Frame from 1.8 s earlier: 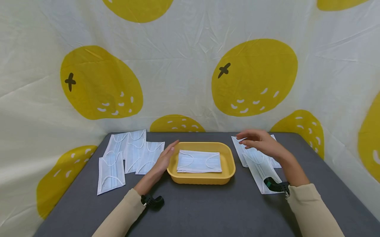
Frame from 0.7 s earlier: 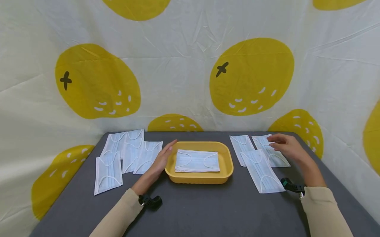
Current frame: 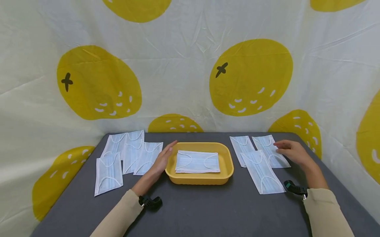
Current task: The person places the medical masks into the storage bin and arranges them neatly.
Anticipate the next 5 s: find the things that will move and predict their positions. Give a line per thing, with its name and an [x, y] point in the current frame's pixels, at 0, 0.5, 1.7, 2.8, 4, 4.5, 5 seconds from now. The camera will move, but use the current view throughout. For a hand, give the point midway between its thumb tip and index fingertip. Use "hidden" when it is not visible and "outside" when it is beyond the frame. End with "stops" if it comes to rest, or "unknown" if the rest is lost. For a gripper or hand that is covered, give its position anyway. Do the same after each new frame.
light blue medical mask: [271, 151] [271, 152] [273, 152] [274, 150] [278, 147] [281, 144] [281, 139]
right hand: [280, 148] [283, 151] [283, 149] [280, 150] [283, 146] [286, 141] [285, 137]

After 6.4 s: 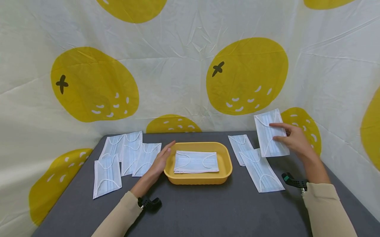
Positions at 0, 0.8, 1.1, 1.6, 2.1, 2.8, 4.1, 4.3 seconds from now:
light blue medical mask: [271, 134] [263, 133] [258, 134] [250, 136] [242, 139] [227, 139] [203, 149] [202, 151]
right hand: [276, 130] [268, 131] [263, 132] [255, 134] [245, 137] [230, 137] [206, 146] [204, 148]

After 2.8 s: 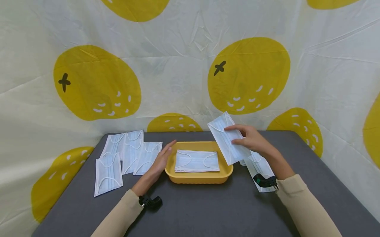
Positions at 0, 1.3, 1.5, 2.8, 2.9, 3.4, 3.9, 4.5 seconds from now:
light blue medical mask: [229, 138] [205, 147] [203, 149] [198, 158] stops
right hand: [232, 136] [207, 145] [205, 147] [200, 156] [200, 156] [201, 156] [202, 153] [200, 151]

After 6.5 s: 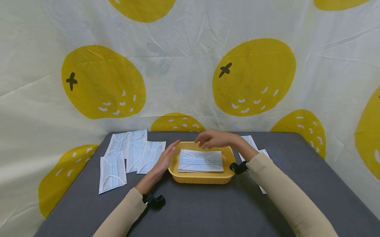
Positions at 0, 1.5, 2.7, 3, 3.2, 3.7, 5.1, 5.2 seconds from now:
right hand: [202, 146] [264, 146] [274, 150] [273, 153] [272, 156] [270, 159] [271, 155] [271, 155]

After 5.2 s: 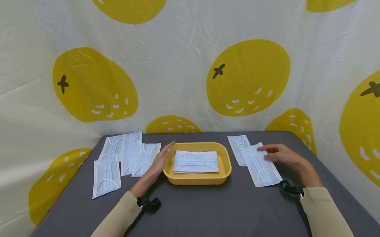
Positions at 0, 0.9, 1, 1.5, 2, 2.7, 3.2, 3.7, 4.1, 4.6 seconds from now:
light blue medical mask: [261, 165] [258, 162] [258, 162] [261, 160] [263, 157] [263, 155] [262, 150] [260, 145] [257, 144] [254, 143]
right hand: [265, 154] [263, 159] [263, 160] [266, 156] [268, 153] [268, 150] [268, 144] [266, 140] [264, 139] [261, 138]

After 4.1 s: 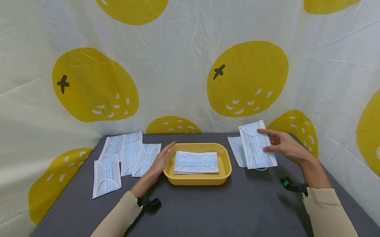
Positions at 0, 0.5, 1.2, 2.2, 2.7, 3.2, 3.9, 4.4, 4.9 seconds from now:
light blue medical mask: [258, 145] [254, 144] [245, 144] [221, 142] [211, 149] [205, 156] [198, 160] stops
right hand: [264, 140] [261, 139] [251, 139] [225, 136] [215, 143] [207, 150] [201, 155] stops

